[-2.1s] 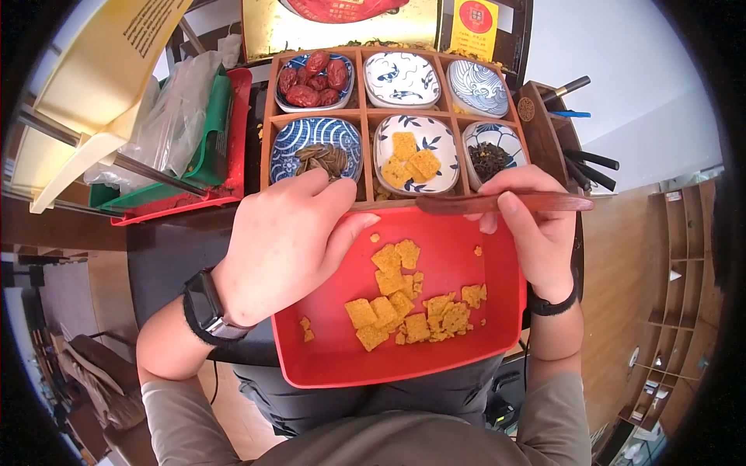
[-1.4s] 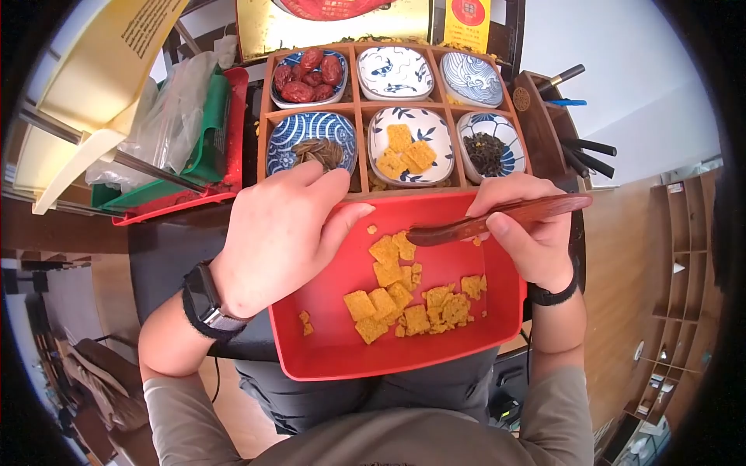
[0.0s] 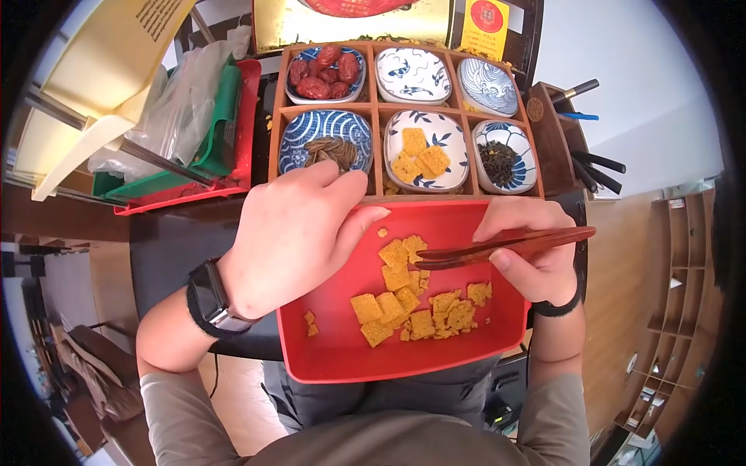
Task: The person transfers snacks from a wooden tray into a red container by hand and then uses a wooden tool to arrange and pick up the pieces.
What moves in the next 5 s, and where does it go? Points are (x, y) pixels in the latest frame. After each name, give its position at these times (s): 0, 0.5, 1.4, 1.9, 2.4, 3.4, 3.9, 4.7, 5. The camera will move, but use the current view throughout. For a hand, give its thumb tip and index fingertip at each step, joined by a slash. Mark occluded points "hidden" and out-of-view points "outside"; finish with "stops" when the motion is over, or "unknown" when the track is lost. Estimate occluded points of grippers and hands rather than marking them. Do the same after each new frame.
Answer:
wooden tongs: (506, 248) (503, 252) (502, 256) (485, 295) (414, 275) (397, 286) (501, 245) (523, 168) (525, 164)
square yellow cracker: (366, 308) (366, 308) (366, 308) (366, 308) (366, 308) (350, 315) (395, 289) (440, 169) (432, 167)
right hand: (484, 254)/(480, 237) (476, 268)/(485, 248) (494, 264)/(500, 244) (458, 316)/(457, 292) (389, 294)/(402, 280) (384, 311)/(383, 302) (499, 237)/(499, 226) (527, 156)/(524, 164) (530, 156)/(527, 158)

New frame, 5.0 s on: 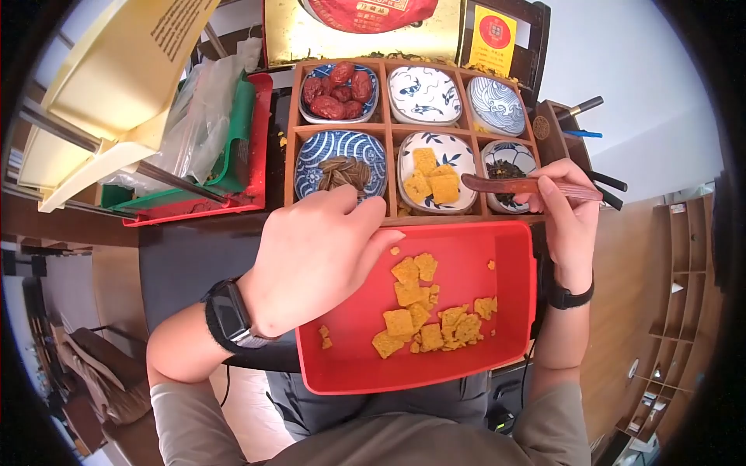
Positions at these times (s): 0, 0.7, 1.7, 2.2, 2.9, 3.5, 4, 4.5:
wooden tongs: (532, 186) (500, 305) (459, 323) (476, 324) (478, 328) (463, 328) (443, 342) (438, 342)
square yellow cracker: (399, 322) (399, 322) (400, 341) (404, 351) (395, 342) (395, 342) (390, 349) (386, 351)
right hand: (536, 178)/(534, 181) (488, 323)/(493, 303) (474, 333)/(454, 320) (481, 329)/(468, 324) (485, 332)/(470, 327) (472, 339)/(453, 322) (468, 355)/(443, 333) (459, 351)/(437, 334)

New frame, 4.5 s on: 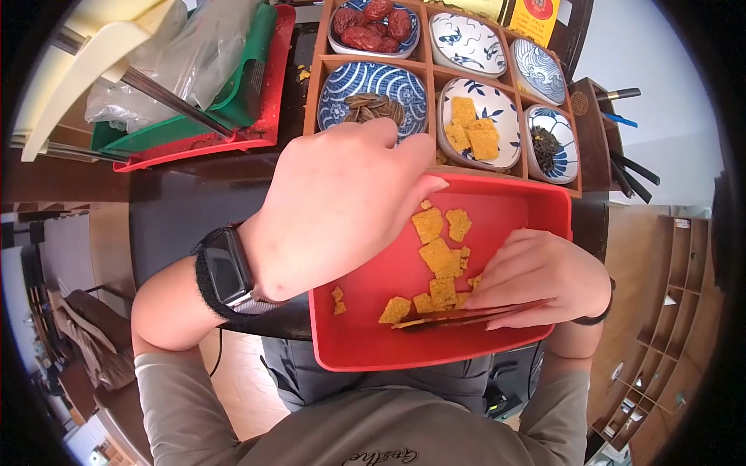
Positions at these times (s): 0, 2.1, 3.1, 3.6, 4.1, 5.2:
wooden tongs: (469, 316) (567, 155) (545, 277) (542, 296) (534, 271) (553, 271)
square yellow cracker: (411, 323) (474, 134) stops
left hand: (424, 183)/(391, 171) (427, 187)/(393, 173) (424, 186)/(390, 171) (419, 182)/(385, 160) (309, 186)/(346, 139) (286, 168)/(310, 140)
right hand: (490, 328)/(469, 306) (587, 162)/(575, 160) (546, 287)/(552, 268) (538, 314)/(543, 298) (536, 272)/(534, 263) (568, 253)/(557, 249)

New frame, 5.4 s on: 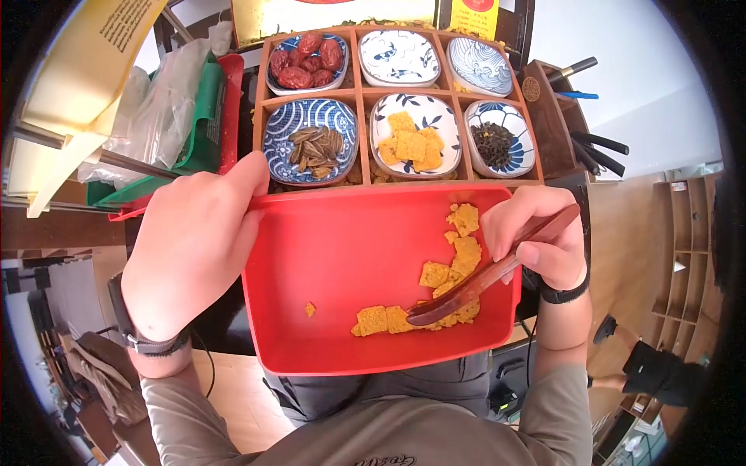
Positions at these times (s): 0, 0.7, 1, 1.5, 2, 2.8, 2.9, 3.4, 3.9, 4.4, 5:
wooden tongs: (495, 270) (488, 251) (487, 257) (497, 254) (486, 252) (485, 252) (489, 247) (509, 221) (528, 160) (514, 153) (532, 190)
square yellow cracker: hidden (453, 289) (453, 289) (453, 289) (453, 289) (458, 299) (457, 298) (431, 287) (431, 164) (415, 155) (407, 156)
left hand: (248, 213)/(247, 191) (336, 216)/(317, 205) (344, 216)/(327, 207) stops
right hand: (513, 255)/(498, 248) (517, 251)/(498, 233) (497, 271)/(486, 254) (475, 271)/(470, 250) (463, 268)/(476, 255) (462, 271)/(472, 255) (466, 266)/(476, 252) (504, 200)/(511, 198) (553, 140)/(552, 151) (522, 143)/(526, 147) (547, 176)/(554, 170)

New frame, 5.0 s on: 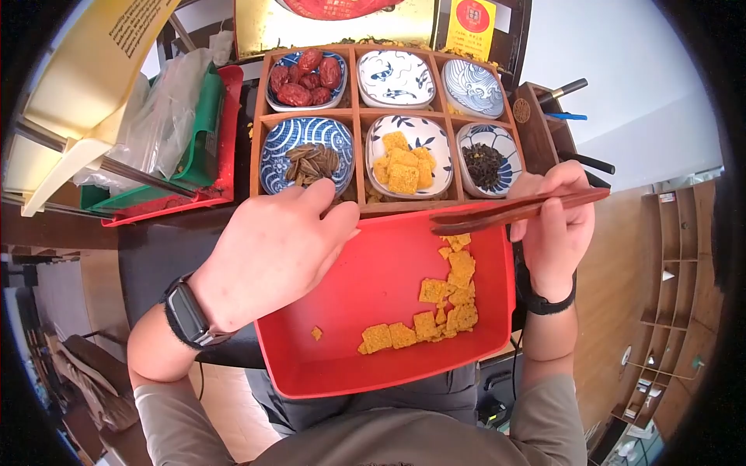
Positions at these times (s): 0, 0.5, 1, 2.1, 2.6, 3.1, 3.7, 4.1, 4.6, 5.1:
wooden tongs: (520, 211) (495, 261) (474, 275) (472, 279) (490, 256) (512, 209) (503, 179) (519, 206) (495, 261) (471, 291)
square yellow cracker: (462, 317) (462, 317) (462, 317) (461, 320) (428, 318) (427, 227) (416, 176) stops
right hand: (534, 198)/(542, 192) (477, 273)/(480, 258) (458, 296)/(474, 283) (454, 315)/(472, 286) (473, 259)/(489, 245) (534, 181)/(548, 197) (517, 167)/(528, 183) (543, 177)/(544, 181) (484, 269)/(496, 247) (457, 305)/(460, 294)

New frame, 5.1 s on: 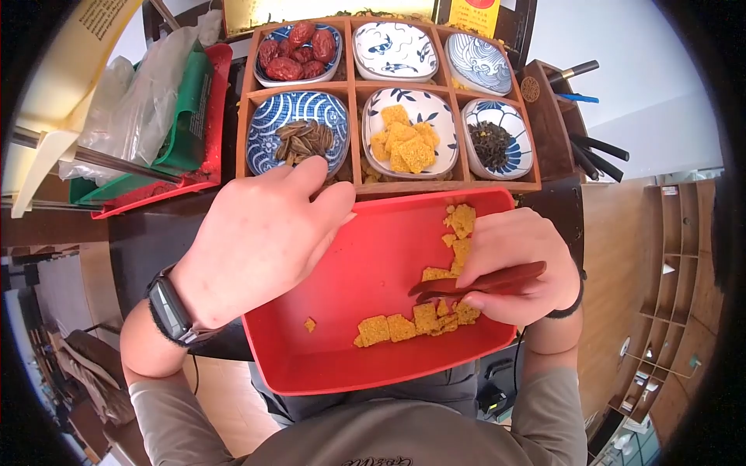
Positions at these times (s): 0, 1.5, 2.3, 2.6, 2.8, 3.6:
wooden tongs: (479, 283) (470, 313) (495, 358) (480, 362) (483, 357) (470, 334)
small yellow cracker: (425, 318) (425, 336) (420, 335) (420, 335) (420, 333) (424, 326)
right hand: (463, 297)/(466, 286) (460, 326)/(464, 317) (470, 388)/(478, 349) (472, 372)/(461, 353) (468, 372)/(464, 346) (439, 343)/(465, 321)

